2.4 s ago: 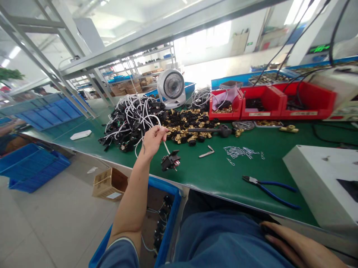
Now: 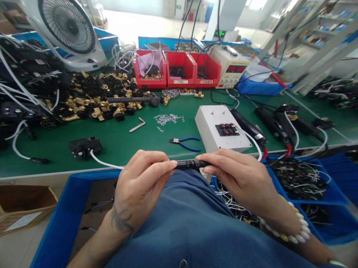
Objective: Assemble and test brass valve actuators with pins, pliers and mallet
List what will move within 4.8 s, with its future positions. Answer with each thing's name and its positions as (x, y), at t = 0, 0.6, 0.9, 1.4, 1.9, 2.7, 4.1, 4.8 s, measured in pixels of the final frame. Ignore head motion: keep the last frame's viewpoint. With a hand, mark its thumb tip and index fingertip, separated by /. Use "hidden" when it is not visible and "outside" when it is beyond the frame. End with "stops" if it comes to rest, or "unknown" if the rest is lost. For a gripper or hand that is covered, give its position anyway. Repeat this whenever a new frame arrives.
black valve actuator with white cable: (85, 147) (85, 147) (85, 147) (81, 148) (94, 158) (146, 155) (167, 173) (145, 140)
left hand: (171, 168)/(177, 165) (169, 169)/(174, 168) (169, 171)/(175, 168) (184, 182)/(183, 176) (85, 145)/(80, 149) (151, 156)/(139, 143) (157, 168)/(161, 167) (126, 118)/(119, 112)
right hand: (204, 165)/(197, 160) (202, 169)/(203, 163) (200, 169)/(199, 167) (197, 161)/(192, 156) (214, 109)/(213, 111) (150, 171)/(144, 139) (174, 156)/(152, 161) (148, 155)/(156, 138)

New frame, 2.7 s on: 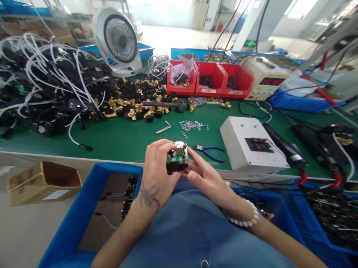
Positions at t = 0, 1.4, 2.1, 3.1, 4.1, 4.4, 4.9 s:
black valve actuator with white cable: (177, 158) (198, 179) (172, 144) (166, 143) (180, 148) (190, 151) (195, 157)
brass valve body with black collar: hidden hidden hidden (201, 169) (195, 177) (196, 178) (199, 178)
left hand: (182, 160)/(175, 146) (192, 173)/(196, 173) (154, 120)/(149, 114) (171, 139)/(164, 144) unknown
right hand: (186, 175)/(175, 142) (209, 164)/(182, 165) (176, 158)/(181, 143) (203, 182)/(190, 162) (195, 179)/(192, 188) (192, 187)/(194, 186) (194, 185)/(195, 185)

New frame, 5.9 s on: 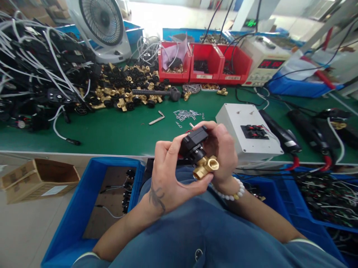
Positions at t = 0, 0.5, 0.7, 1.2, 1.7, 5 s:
black valve actuator with white cable: (194, 142) (166, 139) (168, 139) (166, 140) (170, 142) (172, 142)
brass valve body with black collar: (205, 167) (175, 149) (177, 149) (177, 150) (181, 160) (177, 153)
blue-handled pliers: (203, 140) (203, 140) (203, 140) (203, 140) hidden (204, 130)
small metal retaining pin: hidden hidden hidden (179, 124) (177, 147) (176, 143)
left hand: (207, 173)/(188, 135) (178, 153)/(163, 132) (178, 154)/(164, 133) (178, 155)/(164, 132) (186, 164)/(169, 131) (179, 157)/(173, 132)
right hand: (219, 125)/(193, 131) (182, 126)/(181, 123) (181, 127)/(177, 127) (178, 122)/(174, 123) (182, 141)/(182, 146) (205, 130)/(202, 125)

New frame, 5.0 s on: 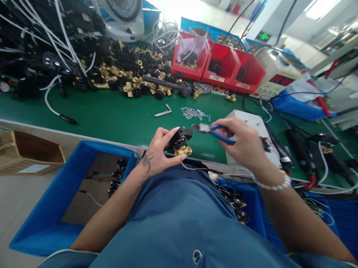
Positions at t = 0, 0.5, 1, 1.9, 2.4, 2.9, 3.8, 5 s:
blue-handled pliers: (213, 131) (240, 126) (283, 117) (202, 141) (254, 108) (231, 129) (204, 138) (238, 117)

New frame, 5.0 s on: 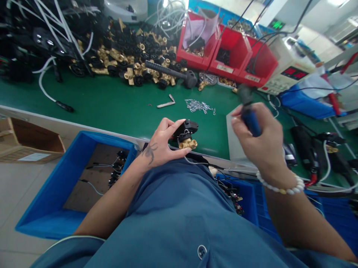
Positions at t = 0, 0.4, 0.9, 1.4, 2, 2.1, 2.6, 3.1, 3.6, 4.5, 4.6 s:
blue-handled pliers: (249, 112) (256, 107) (198, 136) (198, 132) (196, 133) (195, 131) (206, 138) (284, 109) (205, 139) (208, 135) (305, 107)
left hand: (189, 150)/(188, 121) (188, 150)/(188, 121) (190, 151)/(189, 122) (192, 151)/(190, 125) (190, 150)/(184, 138) (190, 150)/(183, 138) stops
right hand: (231, 125)/(226, 120) (226, 124)/(222, 120) (194, 138)/(188, 129) (192, 137)/(188, 133) (191, 138)/(187, 135) (191, 138)/(187, 135) (218, 135)/(212, 132) (242, 123)/(240, 118) (215, 136)/(210, 128) (221, 133)/(215, 129) (245, 117)/(239, 107)

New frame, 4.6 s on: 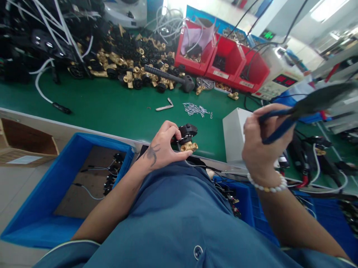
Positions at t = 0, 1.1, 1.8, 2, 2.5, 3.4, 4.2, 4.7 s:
blue-handled pliers: (296, 113) (266, 115) (263, 116) (202, 142) (223, 127) (220, 134) (202, 142) (206, 137)
right hand: (241, 121)/(236, 112) (236, 124)/(232, 118) (230, 127)/(226, 121) (215, 144)/(208, 140) (226, 130)/(220, 125) (224, 134)/(217, 130) (217, 143)/(209, 140) (208, 142)/(204, 137)

